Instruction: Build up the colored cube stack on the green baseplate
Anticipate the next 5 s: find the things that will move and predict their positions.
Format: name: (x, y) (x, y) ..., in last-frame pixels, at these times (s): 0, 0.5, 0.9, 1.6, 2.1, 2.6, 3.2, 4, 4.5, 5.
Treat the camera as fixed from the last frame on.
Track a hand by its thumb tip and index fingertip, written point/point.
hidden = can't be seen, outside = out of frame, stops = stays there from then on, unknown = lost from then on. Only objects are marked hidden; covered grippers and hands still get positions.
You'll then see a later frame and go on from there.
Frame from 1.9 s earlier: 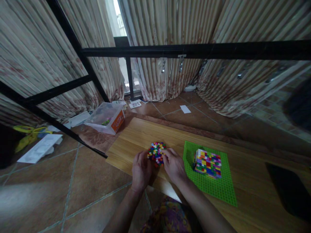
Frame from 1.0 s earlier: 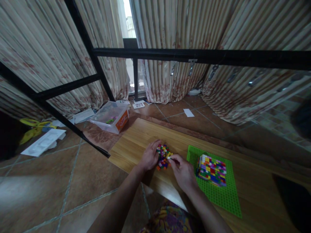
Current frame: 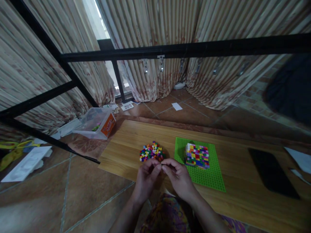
small pale cube: (162, 164) (186, 168) (209, 155) (201, 149) (202, 149) hidden hidden hidden hidden hidden
small white cube: hidden (169, 169) (174, 171) (172, 171) (172, 171) (173, 171) (181, 164) (200, 153) (199, 152) hidden
left hand: (162, 165)/(162, 169) (170, 169)/(167, 169) (175, 172)/(173, 174) (173, 173)/(172, 173) (173, 173)/(172, 173) (174, 173)/(175, 170) (182, 165)/(183, 165) (199, 153)/(203, 153) (199, 154)/(202, 152) (197, 150)/(199, 149)
right hand: (162, 166)/(161, 168) (187, 172)/(184, 169) (212, 158)/(206, 156) (207, 155)/(199, 152) (205, 149)/(206, 144) (204, 150)/(204, 145) (218, 156)/(214, 152) (222, 167)/(216, 164) stops

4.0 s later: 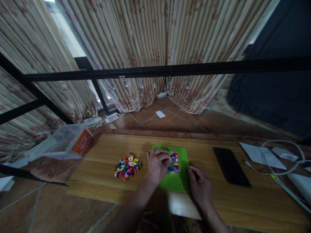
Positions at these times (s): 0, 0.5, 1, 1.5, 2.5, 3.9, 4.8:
small colored cube: hidden hidden hidden hidden hidden (147, 170) (168, 157)
left hand: (170, 161)/(172, 160) (170, 161)/(171, 159) (167, 158)/(169, 156) (173, 157)/(169, 150) (132, 176)/(134, 171) (144, 171)/(147, 171) (167, 159)/(170, 159)

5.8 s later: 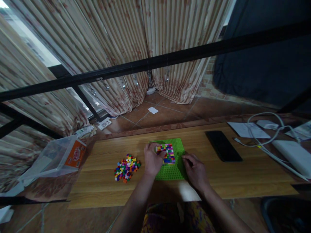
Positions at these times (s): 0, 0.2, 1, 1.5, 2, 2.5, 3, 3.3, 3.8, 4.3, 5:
small orange cube: hidden hidden hidden hidden (129, 180) (153, 164) (159, 152) (163, 150) (162, 150) (162, 151) hidden
left hand: (162, 152)/(161, 147) (164, 151)/(159, 144) (148, 180)/(146, 170) (126, 188)/(126, 183) (129, 184)/(130, 181) (153, 166)/(155, 163) (158, 154)/(161, 152) (161, 152)/(163, 151) (162, 154)/(162, 148) (160, 150)/(159, 146) (162, 150)/(161, 145)

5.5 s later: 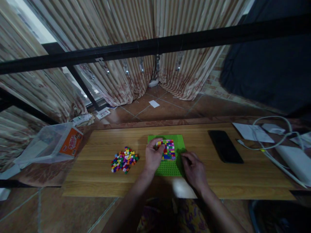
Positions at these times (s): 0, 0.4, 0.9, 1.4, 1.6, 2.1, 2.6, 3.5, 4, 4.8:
left hand: (164, 146)/(164, 141) (163, 146)/(163, 141) (122, 163)/(123, 158) (109, 170)/(109, 159) (113, 169)/(114, 157) (113, 170)/(116, 159) (113, 171)/(115, 159) (110, 168)/(114, 159) (112, 165)/(112, 157) (111, 165)/(111, 158)
right hand: (184, 158)/(180, 157) (184, 159)/(181, 158) (183, 160)/(182, 158) (178, 174)/(177, 169) (151, 179)/(146, 178) (139, 161)/(134, 159) (126, 161)/(120, 162) (119, 159)/(118, 161) (113, 160)/(114, 160) (159, 170)/(152, 169)

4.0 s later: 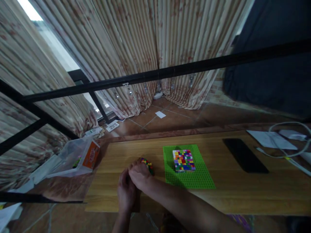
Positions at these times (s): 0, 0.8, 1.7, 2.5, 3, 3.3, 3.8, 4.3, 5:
small light blue cube: hidden (178, 179) (195, 157) (193, 156) (190, 153) (189, 155) hidden hidden hidden
right hand: (133, 171)/(132, 171) (182, 180)/(174, 180) (198, 159)/(193, 159) (194, 159)/(192, 157) (192, 153)/(190, 151) (190, 154)/(188, 152) (190, 157)/(191, 153) (195, 164)/(196, 160) (146, 188)/(146, 186)

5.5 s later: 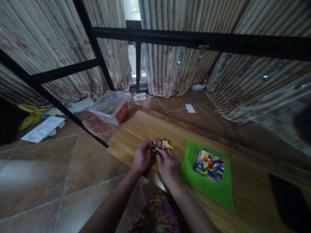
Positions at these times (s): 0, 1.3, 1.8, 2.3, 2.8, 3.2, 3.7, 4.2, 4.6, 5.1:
left hand: (147, 150)/(153, 144) (150, 147)/(152, 143) (150, 146)/(151, 143) (150, 146)/(152, 144) (150, 147)/(153, 144) (149, 148)/(154, 143) (149, 148)/(154, 144) (148, 149)/(153, 145) (148, 149)/(154, 145) (159, 157)/(160, 154)
right hand: (160, 155)/(157, 152) (221, 167)/(217, 166) (218, 166)/(217, 163) (219, 165)/(219, 164) (234, 179)/(231, 175) (173, 167)/(169, 165) (166, 160)/(163, 159) (160, 155)/(158, 151) (158, 154)/(158, 151) (163, 163)/(160, 156)

